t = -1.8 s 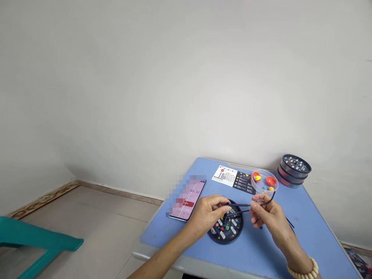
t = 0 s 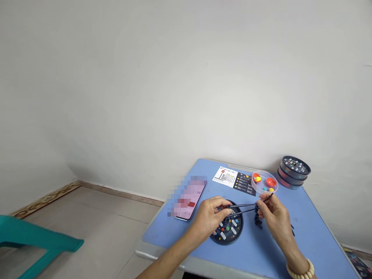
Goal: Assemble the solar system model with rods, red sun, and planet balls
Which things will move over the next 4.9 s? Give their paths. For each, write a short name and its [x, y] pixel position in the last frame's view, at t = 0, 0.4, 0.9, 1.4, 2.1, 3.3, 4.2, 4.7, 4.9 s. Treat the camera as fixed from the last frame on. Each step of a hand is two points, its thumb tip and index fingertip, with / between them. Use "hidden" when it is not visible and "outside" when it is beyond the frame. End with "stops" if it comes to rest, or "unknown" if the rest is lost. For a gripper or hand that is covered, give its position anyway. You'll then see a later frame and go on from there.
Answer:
black assembled arm with curved tip: [249, 205] [249, 207] [247, 208] [245, 205] [246, 211] [251, 212] stops
left hand: [232, 210]/[234, 209] [229, 211]/[230, 214] [227, 217]/[225, 224] [226, 216]/[225, 224] [226, 217]/[226, 221] [229, 221]/[230, 223] [224, 216]/[232, 209] [236, 193]/[239, 201] [252, 243]/[256, 253]
right hand: [257, 199]/[259, 199] [257, 200]/[258, 196] [260, 202]/[259, 192] [262, 209]/[259, 184] [259, 207]/[257, 201] [293, 215]/[285, 219] [294, 215]/[287, 216] [299, 217]/[291, 219] [298, 216]/[290, 218]

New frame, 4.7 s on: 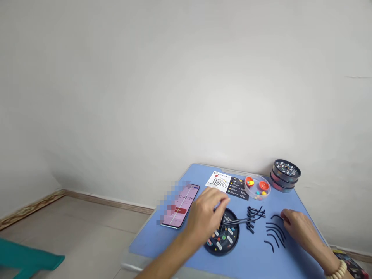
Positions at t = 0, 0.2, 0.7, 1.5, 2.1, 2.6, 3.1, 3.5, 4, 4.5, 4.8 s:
straight black connector rod: [255, 210] [255, 210] [255, 210] [255, 210] hidden hidden hidden [251, 194] [243, 184] [245, 194] [246, 194]
curved black rod: [277, 215] [277, 215] [277, 215] [277, 215] [277, 215] [277, 215] [277, 215] [279, 211] [279, 194] [252, 206] [250, 206]
left hand: [226, 198]/[230, 205] [243, 248]/[247, 258] [250, 238]/[252, 240] [247, 203]/[251, 206] [251, 204]/[253, 208] [249, 208]/[252, 209] [247, 204]/[250, 210] [240, 199]/[245, 201] [243, 195]/[245, 193] [246, 207]/[245, 203] [245, 206]/[244, 203]
right hand: [290, 219]/[283, 222] [289, 218]/[282, 221] [291, 222]/[284, 224] [286, 214]/[282, 217] [291, 222]/[283, 225] [292, 220]/[285, 225] [291, 218]/[285, 223] [292, 219]/[286, 221] [288, 207]/[284, 199] [260, 215]/[255, 217] [257, 219]/[252, 219]

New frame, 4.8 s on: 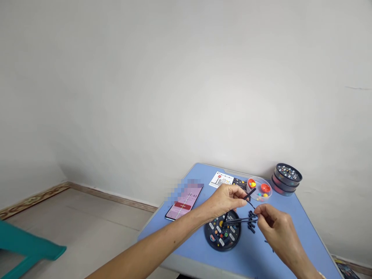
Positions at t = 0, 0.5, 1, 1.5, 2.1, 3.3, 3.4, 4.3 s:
straight black connector rod: [249, 194] [249, 200] [246, 194] [248, 202] [248, 209] [243, 216] stops
curved black rod: [253, 206] [252, 209] [254, 204] [254, 209] [273, 208] [267, 215] [267, 215] [261, 217]
left hand: [248, 205]/[248, 202] [243, 207]/[247, 208] [248, 205]/[245, 204] [249, 215]/[247, 212] [245, 217]/[249, 218] [244, 221]/[245, 223] [243, 221]/[244, 223] [239, 219]/[242, 220]
right hand: [259, 218]/[255, 218] [259, 217]/[254, 219] [257, 209]/[254, 209] [254, 214]/[249, 207] [266, 210]/[263, 207] [258, 215]/[260, 220] [257, 216]/[258, 221] [261, 220]/[253, 227]

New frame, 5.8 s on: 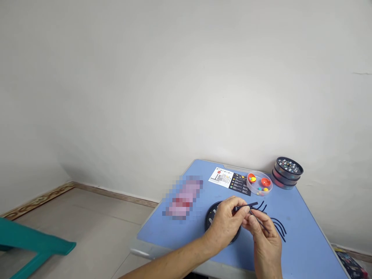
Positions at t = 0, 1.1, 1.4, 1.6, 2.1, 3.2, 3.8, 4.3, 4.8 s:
straight black connector rod: [247, 205] [240, 214] [239, 215] [238, 215] [239, 207] [241, 217] [235, 227] [233, 222] [232, 223]
curved black rod: [259, 220] [266, 217] [264, 218] [264, 217] [263, 210] [262, 218] [271, 230] [267, 224] [263, 222]
left hand: [248, 209]/[250, 215] [243, 216]/[245, 222] [242, 216]/[244, 225] [241, 216]/[244, 224] [228, 209]/[231, 200] [241, 217]/[246, 227] [246, 232]/[246, 241] [242, 225]/[245, 227] [243, 227]/[248, 226]
right hand: [251, 217]/[251, 214] [259, 217]/[255, 218] [255, 218]/[252, 219] [255, 218]/[252, 219] [257, 209]/[254, 211] [252, 219]/[249, 221] [260, 230]/[257, 235] [259, 223]/[255, 228] [256, 222]/[253, 226]

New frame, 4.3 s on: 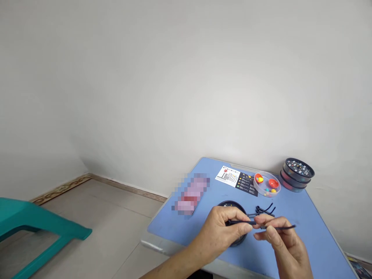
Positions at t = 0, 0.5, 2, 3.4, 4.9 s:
straight black connector rod: [242, 222] [241, 223] [244, 208] [243, 210] [245, 214]
curved black rod: [277, 228] [273, 225] [267, 208] [262, 210] hidden
left hand: [251, 227]/[254, 229] [252, 229]/[257, 228] [235, 213]/[240, 206] [235, 213]/[237, 212] [233, 217]/[235, 221]
right hand: [269, 226]/[264, 230] [266, 225]/[262, 228] [260, 206]/[258, 209] [259, 207]/[260, 198] [268, 206]/[264, 215]

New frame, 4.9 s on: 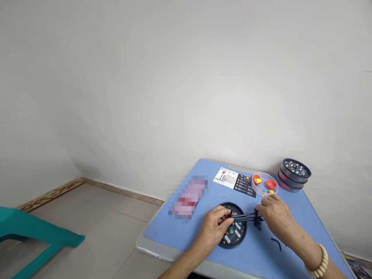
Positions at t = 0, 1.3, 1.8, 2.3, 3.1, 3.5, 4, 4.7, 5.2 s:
straight black connector rod: hidden [282, 197] [262, 237] [249, 234] [249, 234] [251, 233] [249, 235] [249, 239] [248, 233]
curved black rod: hidden [286, 225] [286, 225] [286, 225] [294, 220] [279, 239] [273, 240] [270, 243] [268, 237]
left hand: [232, 219]/[233, 223] [240, 208]/[246, 202] [262, 240]/[269, 242] [248, 237]/[253, 240] [248, 236]/[252, 239] [249, 234]/[253, 239] [247, 236]/[251, 238] [246, 236]/[250, 244] [245, 232]/[248, 240]
right hand: [266, 207]/[263, 216] [288, 203]/[286, 206] [288, 222]/[284, 225] unknown

